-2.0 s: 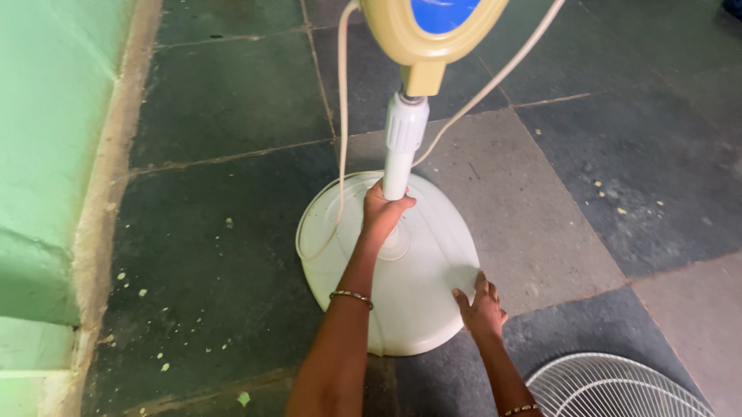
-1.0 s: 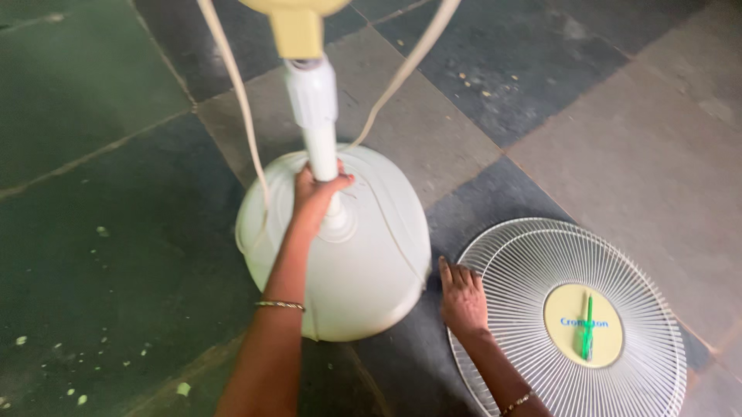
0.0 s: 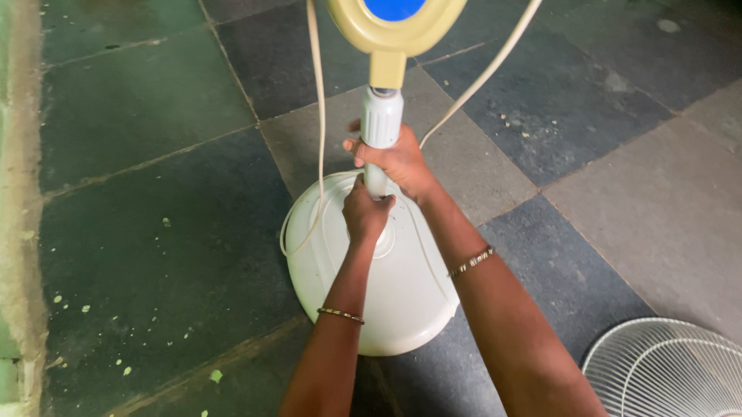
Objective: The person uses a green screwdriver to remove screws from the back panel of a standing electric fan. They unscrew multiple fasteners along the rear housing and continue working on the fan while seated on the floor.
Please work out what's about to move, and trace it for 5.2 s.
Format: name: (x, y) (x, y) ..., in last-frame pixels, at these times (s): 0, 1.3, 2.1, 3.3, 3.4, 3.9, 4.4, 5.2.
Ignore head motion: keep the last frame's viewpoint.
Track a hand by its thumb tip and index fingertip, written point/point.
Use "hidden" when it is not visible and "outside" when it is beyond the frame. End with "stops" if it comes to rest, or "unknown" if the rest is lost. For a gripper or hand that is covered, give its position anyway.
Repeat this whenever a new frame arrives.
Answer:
yellow and white pedestal fan: (387, 70) (577, 131) outside outside outside outside (642, 169) (636, 124)
left hand: (394, 197)/(374, 179) (511, 257)/(492, 239) outside/(729, 137) outside/(654, 46) outside/(668, 51) (616, 282)/(564, 157) (635, 260)/(567, 125) (654, 184)/(607, 136)
right hand: (349, 150)/(352, 132) (501, 196)/(526, 197) (609, 243)/(611, 199) outside outside (625, 356)/(683, 294) (538, 246)/(581, 196) (520, 203)/(558, 171)

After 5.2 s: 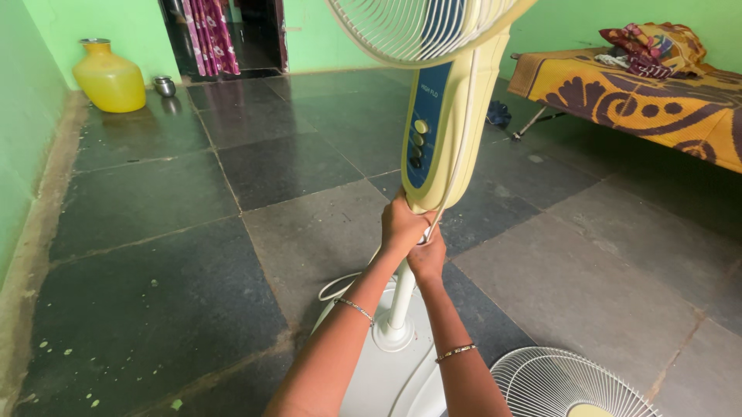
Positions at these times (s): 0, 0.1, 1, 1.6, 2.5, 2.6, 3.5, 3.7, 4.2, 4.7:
yellow and white pedestal fan: (438, 183) (440, 183) (463, 226) (454, 244) (461, 240) (460, 241) (471, 259) stops
left hand: (442, 207)/(422, 187) (445, 210)/(425, 188) (466, 269)/(465, 250) (440, 302)/(453, 255) (502, 276)/(425, 167) (503, 280)/(430, 158) (559, 383)/(564, 355) outside/(610, 376) outside/(627, 397) outside/(621, 388)
right hand: (401, 233)/(422, 215) (402, 232)/(425, 215) (416, 274)/(448, 274) (417, 318)/(451, 289) (487, 261)/(479, 270) (487, 261)/(480, 270) (581, 364)/(584, 355) outside outside outside

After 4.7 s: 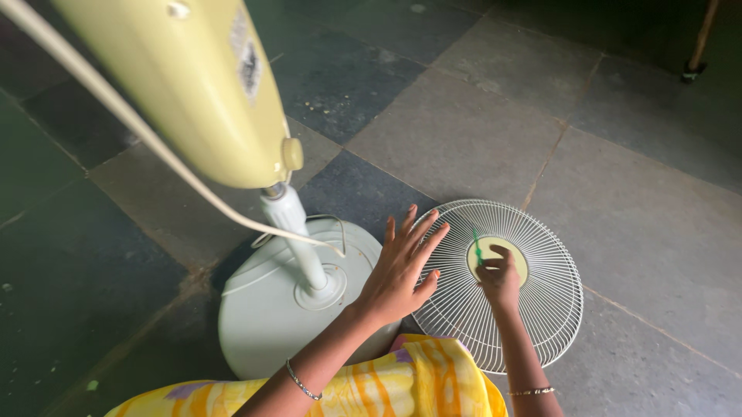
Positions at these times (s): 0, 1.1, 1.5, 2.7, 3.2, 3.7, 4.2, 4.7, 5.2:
yellow and white pedestal fan: (238, 148) (218, 153) (232, 151) (211, 163) (219, 154) (217, 156) (209, 158) (202, 162) (163, 171)
green screwdriver: (478, 250) (273, 225) (279, 223) (282, 222) (259, 226) (293, 205) (294, 228) (294, 227) (303, 226)
left hand: (438, 273)/(444, 224) (223, 207)/(151, 142) (240, 205)/(180, 148) (234, 214)/(164, 157) (227, 222)/(184, 164) (224, 229)/(186, 168) (223, 226)/(181, 168) (224, 229)/(183, 168) (219, 236)/(154, 181)
right hand: (478, 267)/(491, 248) (291, 236)/(285, 219) (304, 224)/(289, 215) (301, 235)/(318, 196) (289, 235)/(292, 192) (315, 216)/(312, 197) (313, 237)/(319, 208) (317, 237)/(322, 203) (320, 237)/(327, 205)

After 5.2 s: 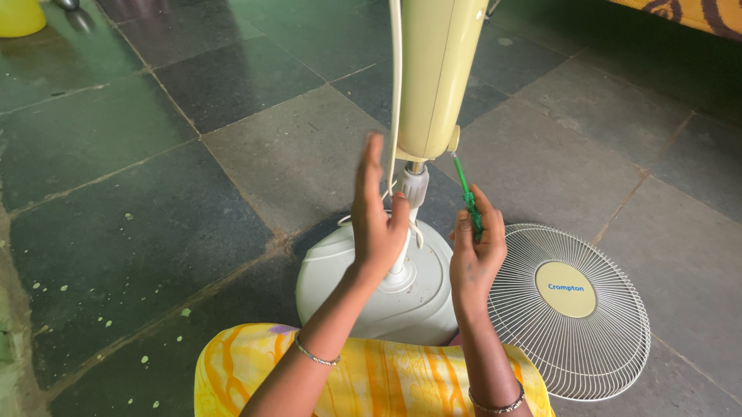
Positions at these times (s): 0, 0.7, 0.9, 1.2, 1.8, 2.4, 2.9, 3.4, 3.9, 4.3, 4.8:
yellow and white pedestal fan: (425, 131) (425, 131) (425, 131) (425, 131) (425, 131) (423, 125) (431, 125) (424, 127) (427, 123) (427, 114) (428, 107)
green screwdriver: (468, 197) (498, 213) (501, 213) (470, 207) (437, 195) (430, 202) (543, 254) (571, 299) (577, 316) stops
left hand: (392, 194)/(373, 138) (443, 144)/(454, 149) (442, 156)/(452, 161) (405, 176)/(419, 208) (396, 170)/(363, 139) (451, 155)/(389, 99) (439, 169)/(395, 118) (435, 165)/(387, 119) (443, 160)/(394, 105) (448, 148)/(374, 80) (454, 148)/(381, 74)
right hand: (461, 213)/(472, 188) (489, 229)/(505, 205) (492, 229)/(505, 205) (466, 224)/(474, 200) (436, 214)/(438, 194) (426, 211)/(428, 193) (528, 264)/(542, 249) (557, 317)/(566, 297) (511, 207)/(521, 190) (456, 129)/(450, 105) (454, 143)/(449, 141)

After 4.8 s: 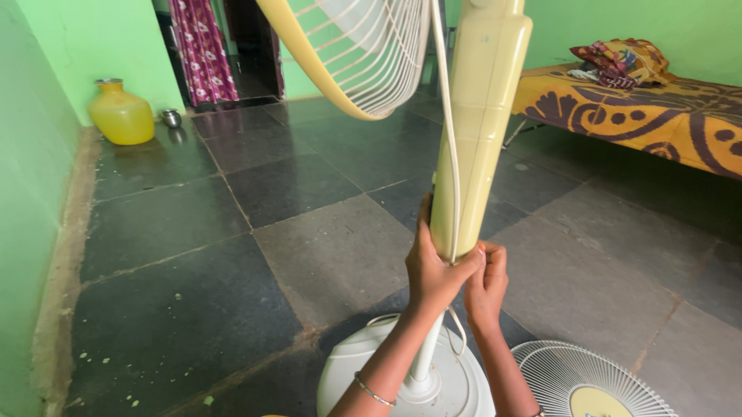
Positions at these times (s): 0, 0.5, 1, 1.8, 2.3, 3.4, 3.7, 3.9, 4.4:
yellow and white pedestal fan: (458, 222) (453, 223) (458, 228) (459, 206) (459, 213) (453, 219) stops
left hand: (478, 254)/(424, 198) (476, 249)/(422, 206) (479, 259)/(426, 213) (484, 231)/(427, 173) (485, 239)/(433, 180) (486, 241)/(433, 186) stops

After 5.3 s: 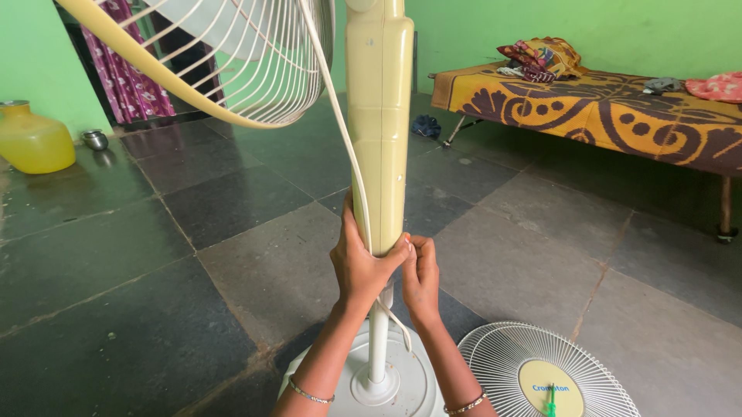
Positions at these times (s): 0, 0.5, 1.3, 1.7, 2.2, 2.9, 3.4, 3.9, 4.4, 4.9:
yellow and white pedestal fan: (379, 220) (381, 222) (383, 229) (384, 230) (380, 234) (382, 235) (378, 230) (382, 228) stops
left hand: (408, 242)/(350, 188) (410, 243)/(353, 190) (407, 250)/(353, 212) (405, 254)/(362, 221) (388, 271)/(347, 234) (392, 276)/(374, 248) (401, 286)/(373, 248) (391, 280)/(378, 247) (396, 277)/(361, 234) (401, 249)/(372, 209)

